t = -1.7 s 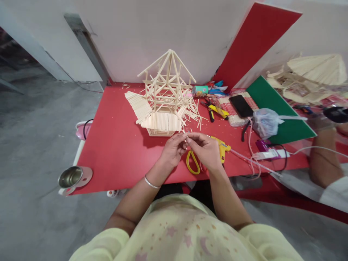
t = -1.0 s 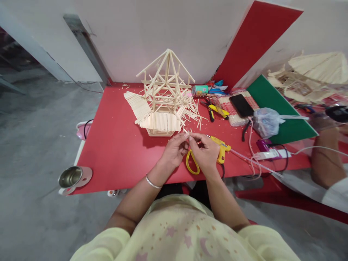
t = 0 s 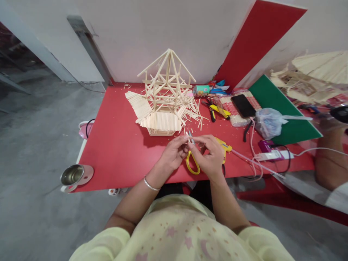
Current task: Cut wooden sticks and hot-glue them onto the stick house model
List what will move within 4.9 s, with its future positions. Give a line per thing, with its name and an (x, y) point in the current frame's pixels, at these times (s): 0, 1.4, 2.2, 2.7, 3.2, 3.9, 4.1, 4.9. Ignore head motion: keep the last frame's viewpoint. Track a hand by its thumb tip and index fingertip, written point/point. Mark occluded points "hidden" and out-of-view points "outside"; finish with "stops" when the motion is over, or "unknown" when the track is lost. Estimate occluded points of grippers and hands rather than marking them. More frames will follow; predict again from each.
short wooden stick: (188, 137) (180, 126) (180, 126) (179, 126) (179, 126) (180, 126) hidden hidden
left hand: (189, 137)/(189, 139) (180, 126)/(182, 128) (179, 126)/(181, 128) (179, 126)/(181, 128) (180, 126)/(181, 128) (180, 128)/(180, 128) (184, 133)/(184, 134) (181, 141)/(181, 142)
right hand: (191, 144)/(192, 139) (185, 134)/(183, 130) (185, 133)/(183, 130) (185, 133)/(183, 130) (185, 132)/(184, 129) (186, 132)/(185, 129) (189, 136)/(188, 135) (210, 140)/(206, 137)

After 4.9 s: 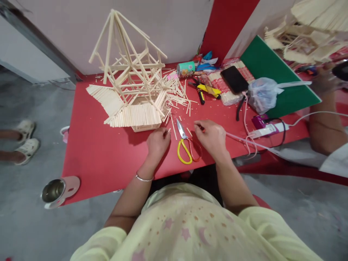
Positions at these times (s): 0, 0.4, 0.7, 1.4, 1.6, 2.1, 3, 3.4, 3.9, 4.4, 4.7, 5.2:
short wooden stick: hidden hidden hidden (188, 106) (188, 107) (177, 113) (163, 118) (161, 118) stops
left hand: (168, 133)/(168, 133) (169, 135)/(168, 132) (169, 132)/(165, 127) (168, 131)/(165, 127) (168, 132)/(165, 127) (175, 129)/(174, 128) (161, 127)/(163, 128) (160, 127)/(162, 130) stops
right hand: (198, 126)/(194, 123) (195, 119)/(194, 118) (194, 108)/(193, 108) (185, 100)/(187, 100) (187, 100)/(188, 100) (180, 114)/(182, 112) (168, 123)/(170, 115) (166, 124)/(167, 117) (166, 124)/(168, 116) (167, 123)/(170, 115) (166, 122)/(168, 114) (165, 121)/(168, 112)

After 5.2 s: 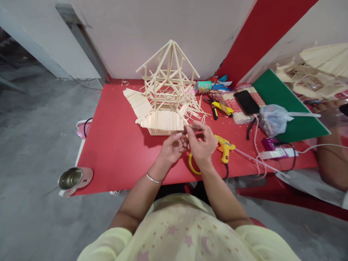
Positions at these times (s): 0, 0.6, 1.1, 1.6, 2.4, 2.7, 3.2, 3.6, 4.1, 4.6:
yellow hot glue gun: (225, 145) (225, 145) (225, 145) (225, 145) (224, 143) (224, 143) (225, 143) (231, 138) (211, 125) (207, 122)
short wooden stick: (185, 125) (186, 125) (186, 125) (192, 135) (194, 140) (190, 140) (190, 138) (191, 136) (188, 133) (187, 132)
left hand: (182, 134)/(182, 137) (183, 135)/(185, 134) (183, 135)/(183, 135) (192, 139)/(192, 139) (197, 145)/(193, 143) (193, 145)/(188, 143) (193, 142)/(190, 141) (193, 140)/(189, 140) (192, 137)/(189, 138) (191, 134)/(188, 136)
right hand: (190, 129)/(193, 122) (190, 129)/(191, 123) (189, 129)/(192, 123) (196, 140)/(197, 136) (224, 152)/(230, 148) (222, 150)/(226, 146) (221, 151)/(229, 152) (226, 149)/(228, 149) (201, 134)/(211, 136) (201, 133)/(208, 135)

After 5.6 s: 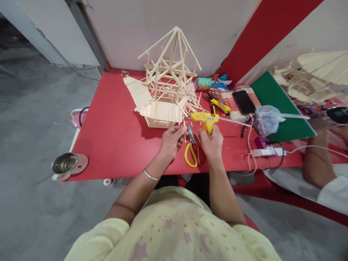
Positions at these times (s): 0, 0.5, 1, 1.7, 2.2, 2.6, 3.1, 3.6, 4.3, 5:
yellow hot glue gun: (207, 119) (234, 133) (229, 136) (223, 141) stops
short wooden stick: (185, 124) (185, 125) (187, 125) (188, 132) (187, 123) (184, 119) stops
left hand: (188, 127)/(185, 129) (187, 128)/(186, 129) (188, 127)/(188, 129) (190, 131)/(189, 136) (186, 129)/(186, 130) (181, 129)/(182, 127) stops
right hand: (202, 129)/(206, 131) (222, 140)/(227, 141) unknown

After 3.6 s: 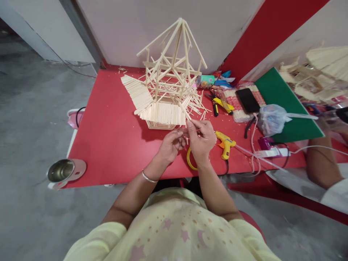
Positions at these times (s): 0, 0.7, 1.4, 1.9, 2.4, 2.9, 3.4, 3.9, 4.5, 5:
left hand: (183, 133)/(186, 131) (183, 132)/(185, 132) (183, 133)/(185, 132) (183, 133)/(185, 132) (183, 133)/(185, 133) (183, 133)/(185, 133) (183, 133)/(185, 132) (182, 133)/(184, 133) (183, 121)/(185, 122) (182, 116)/(186, 117)

